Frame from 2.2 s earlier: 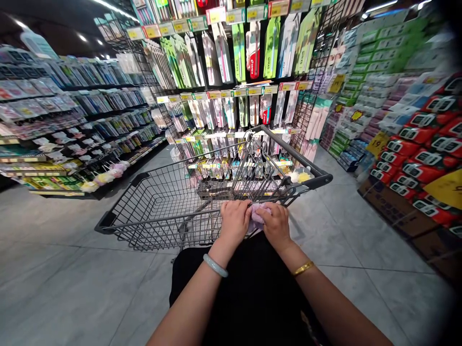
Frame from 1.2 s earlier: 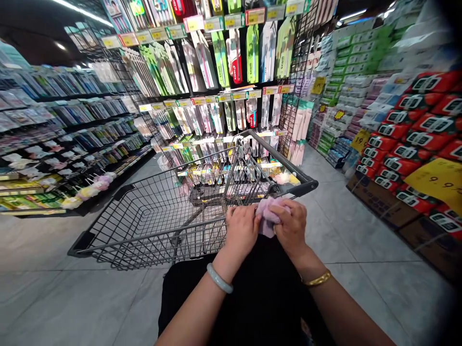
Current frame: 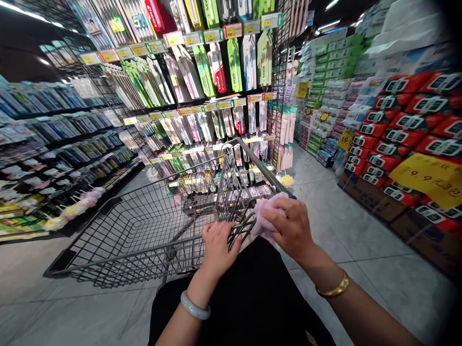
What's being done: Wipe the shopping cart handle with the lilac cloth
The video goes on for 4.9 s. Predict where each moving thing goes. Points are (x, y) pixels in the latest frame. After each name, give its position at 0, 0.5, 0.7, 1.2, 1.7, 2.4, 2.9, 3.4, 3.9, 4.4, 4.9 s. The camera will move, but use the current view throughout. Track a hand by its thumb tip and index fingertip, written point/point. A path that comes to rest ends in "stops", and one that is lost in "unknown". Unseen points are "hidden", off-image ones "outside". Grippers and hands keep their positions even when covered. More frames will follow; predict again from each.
lilac cloth: (267, 216) (272, 213) (284, 185) (283, 211) (272, 200) (246, 204) (238, 211) (244, 203) (268, 199) (254, 201) (232, 213)
dark grey wire shopping cart: (170, 223) (169, 224) (166, 225) (162, 228) (158, 230) (161, 230) (158, 232) (158, 231) (166, 222) (172, 227) (163, 229)
left hand: (239, 235)/(237, 227) (238, 239)/(236, 231) (236, 243)/(236, 235) (240, 245)/(239, 229) (272, 243)/(273, 234) (269, 236)/(271, 236) (270, 241)/(270, 240) (269, 237)/(270, 235) (268, 219)/(267, 220) (260, 222)/(258, 227) (202, 266)/(204, 279)
right hand: (277, 217)/(266, 210) (280, 199)/(267, 191) (298, 165)/(292, 147) (282, 211)/(278, 193) (276, 199)/(270, 186) (253, 201)/(238, 193) (247, 208)/(232, 213) (255, 198)/(238, 201) (276, 193)/(260, 197) (261, 196)/(256, 200) (248, 215)/(227, 211)

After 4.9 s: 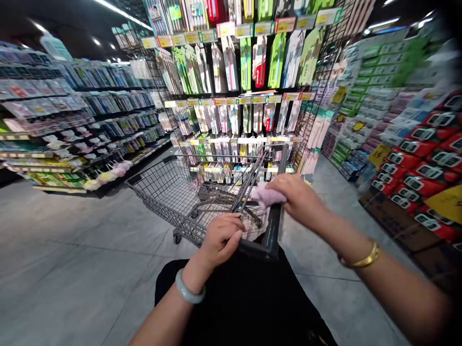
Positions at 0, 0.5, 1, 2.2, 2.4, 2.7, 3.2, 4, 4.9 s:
lilac cloth: (267, 196) (242, 230) (225, 246) (195, 264) (211, 252) (191, 268) (195, 266) (208, 250) (190, 278)
dark grey wire shopping cart: (209, 196) (209, 191) (205, 199) (189, 212) (187, 209) (188, 208) (190, 207) (180, 208) (161, 215)
left hand: (241, 233)/(240, 245) (243, 272)/(230, 238) (215, 277)/(217, 256) (162, 286)/(173, 288) (163, 275)/(168, 270) (172, 274)/(166, 290) (169, 274)/(160, 294) (190, 250)/(192, 233) (166, 274)/(171, 268)
right hand: (282, 201)/(263, 194) (256, 237)/(244, 231) (241, 252)/(224, 255) (183, 303)/(170, 266) (211, 271)/(198, 248) (190, 292)/(177, 266) (192, 289)/(178, 263) (205, 257)/(197, 237) (182, 297)/(171, 270)

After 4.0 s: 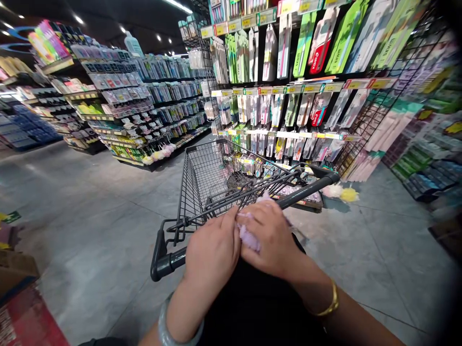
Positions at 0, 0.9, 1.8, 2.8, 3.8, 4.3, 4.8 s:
lilac cloth: (250, 232) (236, 250) (260, 259) (274, 255) (239, 259) (227, 267) (229, 272)
dark grey wire shopping cart: (225, 188) (210, 192) (201, 199) (189, 204) (167, 208) (163, 215) (163, 209)
left hand: (234, 227)/(236, 213) (216, 241)/(217, 237) (222, 245)/(216, 258) (214, 265)/(212, 272) (217, 286)/(229, 277) unknown
right hand: (247, 237)/(241, 217) (229, 263)/(220, 239) (255, 268)/(245, 241) (277, 252)/(264, 251) (238, 270)/(222, 264) (230, 288)/(220, 283) (226, 297)/(209, 289)

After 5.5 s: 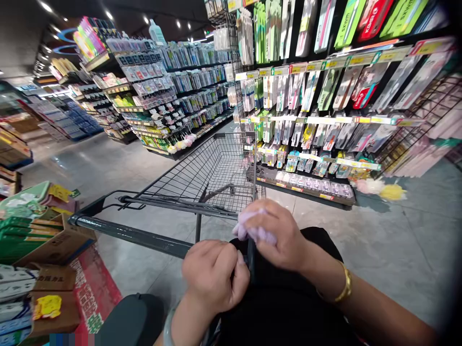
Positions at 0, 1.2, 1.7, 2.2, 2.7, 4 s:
lilac cloth: (253, 227) (189, 227) (195, 203) (213, 193) (191, 218) (246, 198)
dark grey wire shopping cart: (202, 183) (183, 181) (179, 181) (179, 187) (190, 195) (205, 195)
left hand: (236, 257)/(235, 270) (178, 233)/(178, 222) (155, 230)/(158, 227) (115, 248)/(120, 248) (118, 246)/(114, 240) (133, 214)/(131, 229)
right hand: (256, 246)/(245, 238) (194, 234)/(181, 228) (200, 211)/(188, 208) (202, 204)/(198, 202) (179, 233)/(169, 228) (226, 201)/(221, 195)

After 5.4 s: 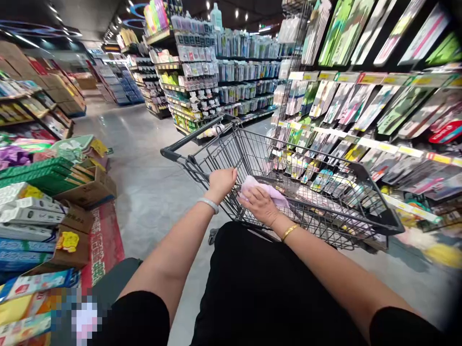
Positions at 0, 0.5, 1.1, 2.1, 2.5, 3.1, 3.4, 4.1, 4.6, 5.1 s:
lilac cloth: (261, 193) (251, 192) (266, 206) (335, 220) (338, 224) (353, 221) (368, 229) (383, 234) (389, 224) (388, 223)
dark grey wire shopping cart: (274, 183) (285, 176) (287, 177) (302, 179) (300, 175) (305, 176) (303, 175) (297, 178) (292, 176) (286, 173)
left hand: (237, 171)/(232, 177) (242, 164)/(237, 171) (245, 164)/(240, 171) (327, 196)/(317, 202) (327, 197)/(317, 203) (340, 199)/(331, 204) (368, 212)/(354, 215) (366, 212)/(352, 214) (365, 212)/(351, 214) (357, 211)/(346, 212)
right hand: (248, 204)/(239, 201) (239, 202)/(235, 201) (257, 213)/(258, 215) (320, 224)/(314, 224) (327, 228)/(316, 221) (355, 232)/(344, 222) (368, 239)/(358, 224) (390, 243)/(383, 232) (395, 237)/(391, 225) (388, 234)/(381, 220)

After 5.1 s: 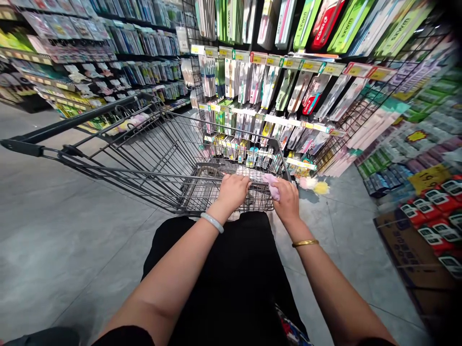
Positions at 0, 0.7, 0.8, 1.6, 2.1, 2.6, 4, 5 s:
lilac cloth: (272, 185) (260, 190) (257, 190) (271, 179) (257, 181) (254, 204) (254, 188) (258, 183)
dark grey wire shopping cart: (186, 163) (187, 167) (187, 166) (184, 162) (173, 157) (192, 152) (202, 150) (189, 151)
left hand: (251, 183)/(246, 186) (250, 184)/(247, 186) (250, 183)/(246, 186) (236, 179)/(234, 182) (218, 181)/(212, 187) (251, 191)/(239, 196) (252, 185)/(244, 189) (250, 186)/(243, 190)
right hand: (274, 194)/(268, 185) (261, 194)/(255, 187) (262, 193)/(256, 188) (274, 186)/(268, 180) (261, 186)/(257, 180) (251, 200)/(252, 193) (249, 193)/(257, 187) (251, 186)/(259, 182)

